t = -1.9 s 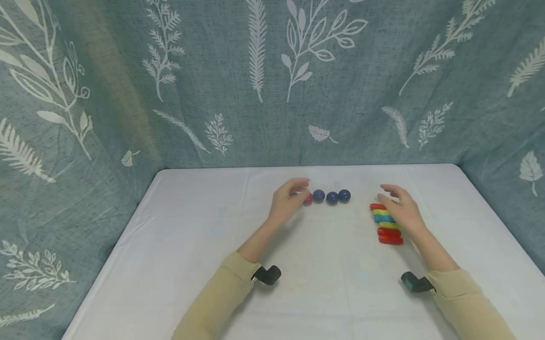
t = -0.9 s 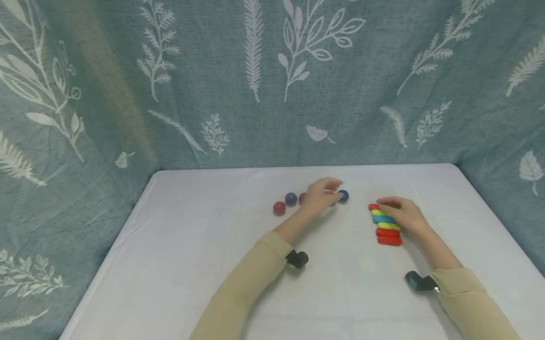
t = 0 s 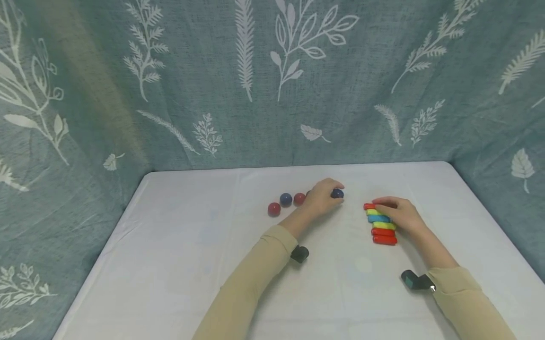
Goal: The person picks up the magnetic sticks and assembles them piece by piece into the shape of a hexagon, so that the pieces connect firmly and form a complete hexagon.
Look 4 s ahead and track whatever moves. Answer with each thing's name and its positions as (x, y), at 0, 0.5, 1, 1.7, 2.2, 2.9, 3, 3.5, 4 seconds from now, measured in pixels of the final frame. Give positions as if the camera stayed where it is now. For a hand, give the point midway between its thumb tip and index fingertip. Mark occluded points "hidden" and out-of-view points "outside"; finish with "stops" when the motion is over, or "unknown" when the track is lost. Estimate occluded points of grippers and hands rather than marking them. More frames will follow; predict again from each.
dark blue magnetic ball: (337, 195) (340, 194) (341, 200) (323, 225) (298, 249) (273, 266) (273, 266) (269, 272) (269, 273)
left hand: (330, 192) (331, 193) (332, 198) (313, 219) (290, 242) (265, 260) (264, 261) (260, 266) (260, 269)

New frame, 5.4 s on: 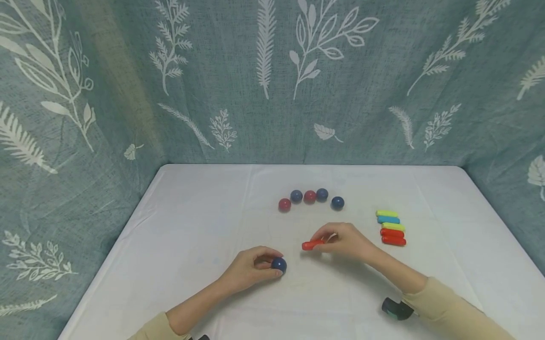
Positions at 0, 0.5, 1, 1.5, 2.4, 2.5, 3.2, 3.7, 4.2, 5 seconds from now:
dark blue magnetic ball: (337, 203) (337, 203) (337, 203) (337, 203) (337, 203) (337, 203) (338, 203) (333, 210) (322, 233) (315, 253)
red magnetic stick: (313, 245) (300, 256) (299, 259) stops
right hand: (301, 242) (288, 254) (287, 256) (285, 258) (326, 201) (327, 200) (326, 201) (322, 208) (310, 231) (304, 251)

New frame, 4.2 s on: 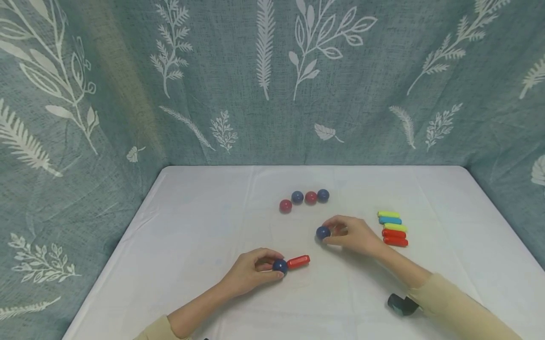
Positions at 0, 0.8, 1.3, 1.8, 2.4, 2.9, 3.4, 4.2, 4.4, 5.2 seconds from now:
dark blue magnetic ball: (323, 233) (316, 253) stops
left hand: (271, 264) (271, 263) (277, 254) (296, 256) (296, 257) (295, 257) (296, 256) (300, 254) (302, 255) (305, 254)
right hand: (312, 232) (305, 251) (304, 252) (304, 252) (314, 196) (310, 194) (311, 194) (346, 196) (361, 204) (372, 209)

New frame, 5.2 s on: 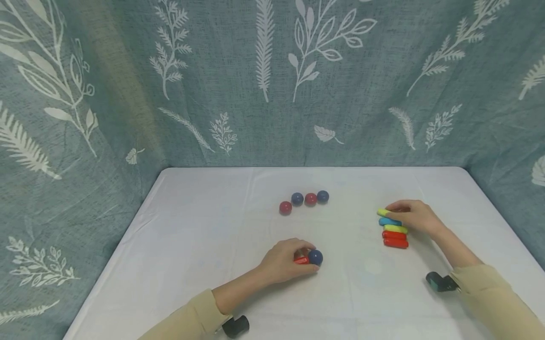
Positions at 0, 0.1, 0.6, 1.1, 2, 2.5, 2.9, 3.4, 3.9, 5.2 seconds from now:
dark blue magnetic ball: (315, 258) (315, 257) (313, 258) (309, 256) (308, 255) (300, 252) (298, 251) (298, 252) (298, 252) (293, 250)
dark blue magnetic ball: (323, 196) (323, 196) (323, 196) (323, 196) (323, 196) (323, 196) (323, 196) (323, 196) (323, 196) (329, 241)
yellow magnetic stick: (387, 212) (386, 212) (369, 210) (341, 232) (326, 251) (319, 251) (317, 250) (317, 251) (316, 251) (312, 248)
left hand: (305, 256) (305, 256) (303, 256) (299, 255) (298, 254) (299, 250) (299, 250) (299, 250) (298, 251) (295, 248)
right hand: (372, 211) (371, 210) (354, 211) (327, 231) (311, 249) (304, 250) (306, 226) (314, 195) (311, 195) (316, 241)

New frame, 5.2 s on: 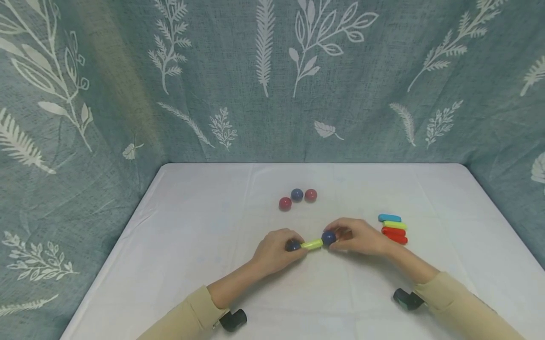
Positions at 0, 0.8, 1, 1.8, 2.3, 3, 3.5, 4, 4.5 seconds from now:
light blue magnetic stick: (390, 218) (390, 218) (390, 218) (388, 218) (387, 218) (371, 217) (345, 236) (339, 240) (338, 241)
left hand: (294, 245) (306, 241) (306, 243) (305, 244) (303, 245) (303, 244) (303, 243) (302, 243) (305, 239)
right hand: (315, 238) (313, 240) (312, 240) (361, 213) (370, 215) (353, 214) (328, 235) (320, 240) (319, 240)

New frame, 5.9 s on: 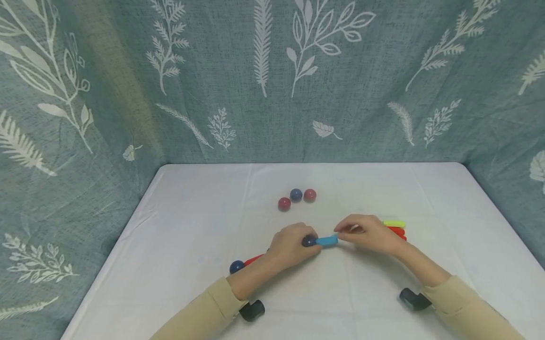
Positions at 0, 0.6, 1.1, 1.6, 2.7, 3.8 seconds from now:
dark blue magnetic ball: (238, 268) (234, 269) (234, 269) (232, 269) (226, 269) (225, 272)
dark blue magnetic ball: (309, 241) (306, 241) (306, 242) (303, 240) (297, 237) hidden
red magnetic ball: (310, 195) (310, 195) (310, 195) (314, 200) (332, 232) (330, 234)
red magnetic stick: (254, 260) (251, 261) (250, 260) (248, 260) (242, 260) (244, 262)
light blue magnetic stick: (327, 241) (324, 241) (325, 241) (322, 241) (315, 235) (316, 235)
left hand: (306, 242) (304, 241) (304, 242) (302, 241) (295, 236) (314, 233)
right hand: (324, 233) (318, 206) (300, 194) (300, 200) (317, 232) (329, 225)

